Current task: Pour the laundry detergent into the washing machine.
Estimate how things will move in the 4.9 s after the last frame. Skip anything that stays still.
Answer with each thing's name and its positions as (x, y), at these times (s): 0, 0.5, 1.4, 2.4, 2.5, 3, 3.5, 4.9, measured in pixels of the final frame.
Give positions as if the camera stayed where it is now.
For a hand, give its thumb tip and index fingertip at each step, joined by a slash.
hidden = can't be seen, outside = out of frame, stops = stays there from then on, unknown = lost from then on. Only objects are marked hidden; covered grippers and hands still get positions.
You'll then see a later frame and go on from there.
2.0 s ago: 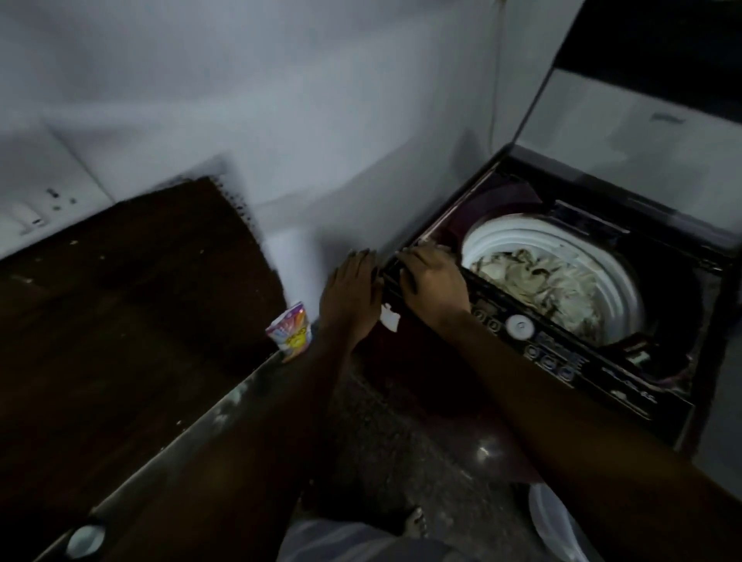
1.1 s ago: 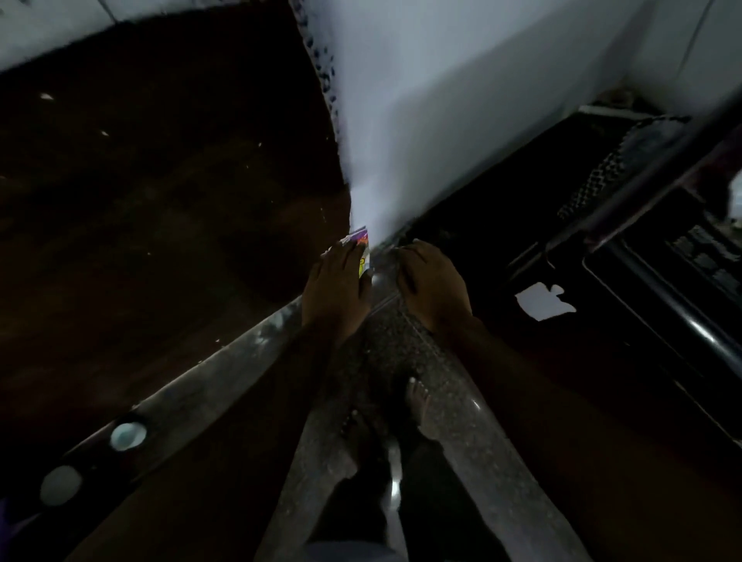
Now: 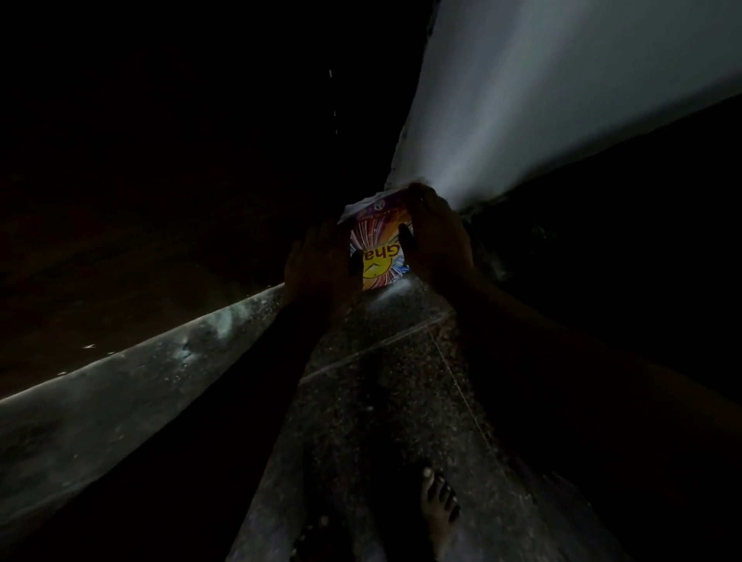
colorful Ghadi detergent packet: (378, 243) (379, 248) (582, 500) hidden hidden hidden hidden hidden
left hand: (358, 251)/(345, 218) (353, 239)/(336, 213) (437, 457)/(462, 414) unknown
right hand: (405, 229)/(407, 193) (416, 208)/(406, 191) (682, 456)/(709, 412) unknown

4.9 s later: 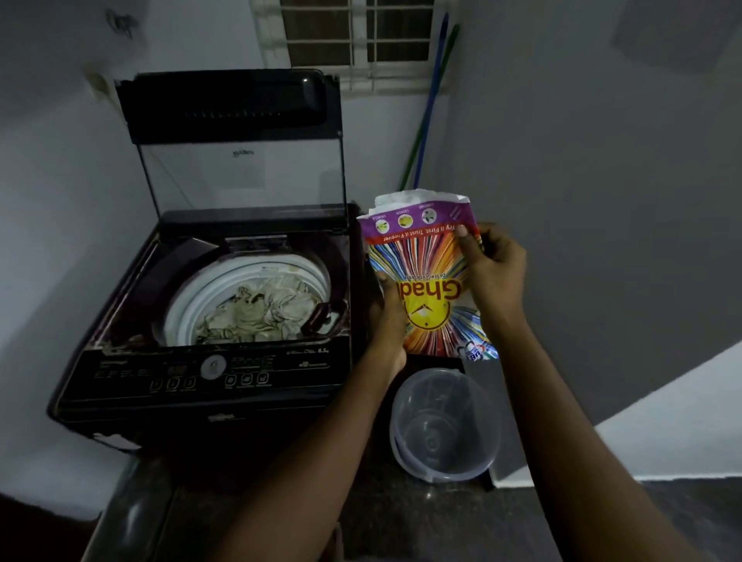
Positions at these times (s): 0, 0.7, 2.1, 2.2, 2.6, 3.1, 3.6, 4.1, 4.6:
colorful Ghadi detergent packet: (427, 278) (401, 276) (394, 298) (392, 297) (392, 295) (389, 295) (385, 293) stops
left hand: (379, 266)/(399, 280) (357, 284)/(389, 280) (371, 310)/(413, 311) (371, 309)/(413, 311) (382, 308)/(415, 310) (384, 308)/(415, 313) (372, 306)/(410, 312) stops
right hand: (459, 227)/(452, 235) (440, 260)/(436, 278) (411, 262)/(406, 266) (411, 262)/(404, 264) (406, 265)/(396, 264) (406, 267)/(395, 266) (401, 268)/(393, 264) (391, 266)/(384, 262) (390, 264)/(383, 262)

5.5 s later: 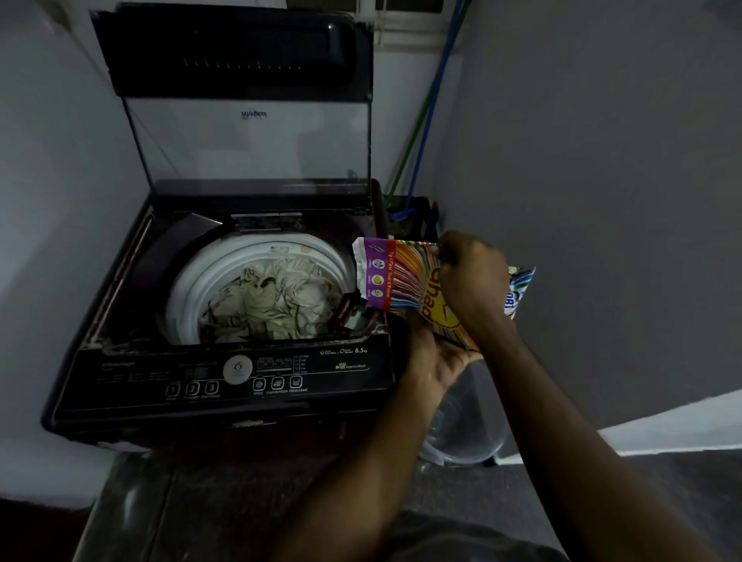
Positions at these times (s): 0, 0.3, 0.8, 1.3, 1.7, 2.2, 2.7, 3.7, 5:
colorful Ghadi detergent packet: (429, 286) (435, 284) (448, 298) (494, 303) (515, 309) (515, 320) (504, 333) (565, 393) outside
left hand: (418, 301)/(448, 303) (427, 298)/(452, 300) (421, 300)/(450, 306) (435, 293)/(425, 287) (452, 266)/(450, 256) (488, 270)/(475, 277) (491, 271)/(488, 269) (505, 318)/(505, 307) outside
right hand: (451, 258)/(440, 255) (457, 256)/(446, 252) (474, 264)/(470, 270) (540, 281)/(529, 287) (555, 279)/(545, 284) (534, 303)/(524, 309) (503, 282)/(502, 275) (557, 295)/(552, 295) (134, 542)/(160, 521)

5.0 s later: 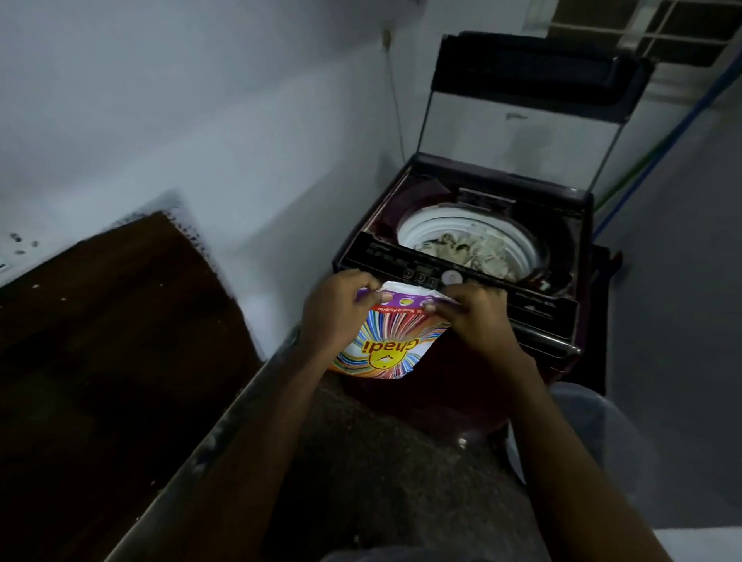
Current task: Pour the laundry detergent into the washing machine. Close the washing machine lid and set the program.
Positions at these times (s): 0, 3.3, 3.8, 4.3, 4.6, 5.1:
colorful Ghadi detergent packet: (388, 331) (257, 358) (260, 349) stops
left hand: (388, 293)/(377, 296) (234, 360)/(227, 363) (282, 358)/(273, 354) (295, 343)/(289, 333) (314, 346)/(311, 335) (386, 310)/(383, 290)
right hand: (423, 307)/(434, 307) (272, 364)/(269, 350) (302, 349)/(298, 347) (331, 324)/(327, 322) (350, 329)/(346, 325) (427, 308)/(431, 301)

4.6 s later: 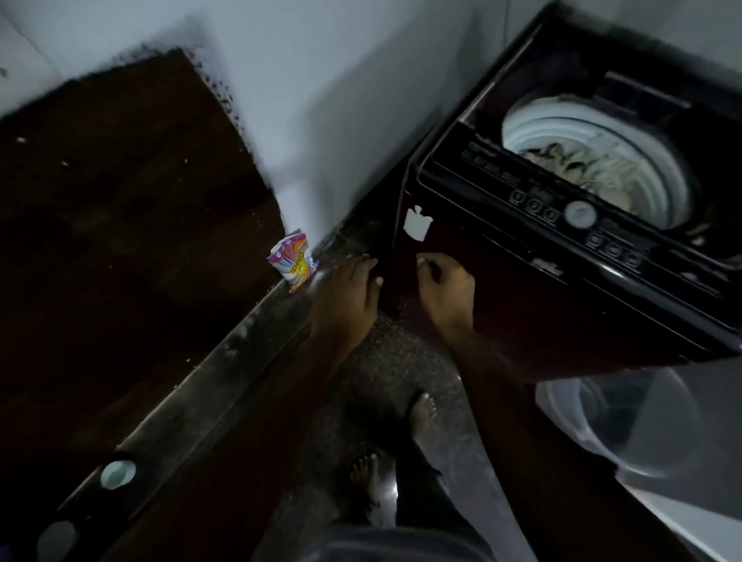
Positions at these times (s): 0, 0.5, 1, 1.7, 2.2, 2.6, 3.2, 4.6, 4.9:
glass washing machine lid with black frame: (661, 29) (661, 29) (661, 29) (661, 29) (661, 29) (661, 29) (661, 29) outside outside
left hand: (375, 278)/(371, 262) (495, 254)/(493, 222) (662, 175)/(670, 130) (725, 67)/(727, 27) outside outside outside outside outside
right hand: (423, 263)/(418, 256) (557, 260)/(559, 250) outside outside outside outside outside outside outside

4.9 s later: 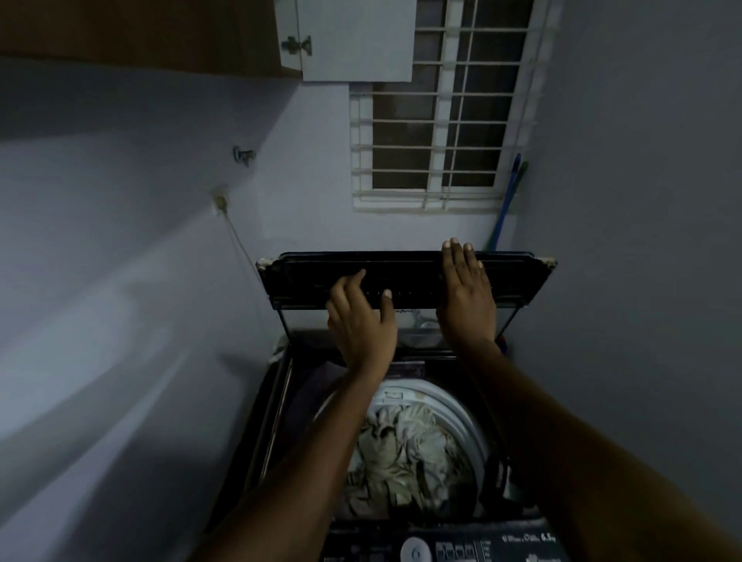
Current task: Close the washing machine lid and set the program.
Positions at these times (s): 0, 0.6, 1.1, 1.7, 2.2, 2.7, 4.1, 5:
glass washing machine lid with black frame: (401, 308) (413, 347) (410, 372) (407, 394) (406, 426) (403, 429) (408, 444) (408, 444)
left hand: (386, 291)/(361, 272) (359, 306)/(340, 334) (363, 378)/(312, 392) (385, 447)/(379, 414) (374, 509)/(374, 472) (379, 518)/(376, 480) outside outside
right hand: (452, 286)/(452, 245) (465, 344)/(464, 313) (443, 387)/(429, 357) (437, 442)/(433, 407) (435, 512)/(427, 467) (427, 465)/(437, 454) outside/(484, 538) outside/(509, 542)

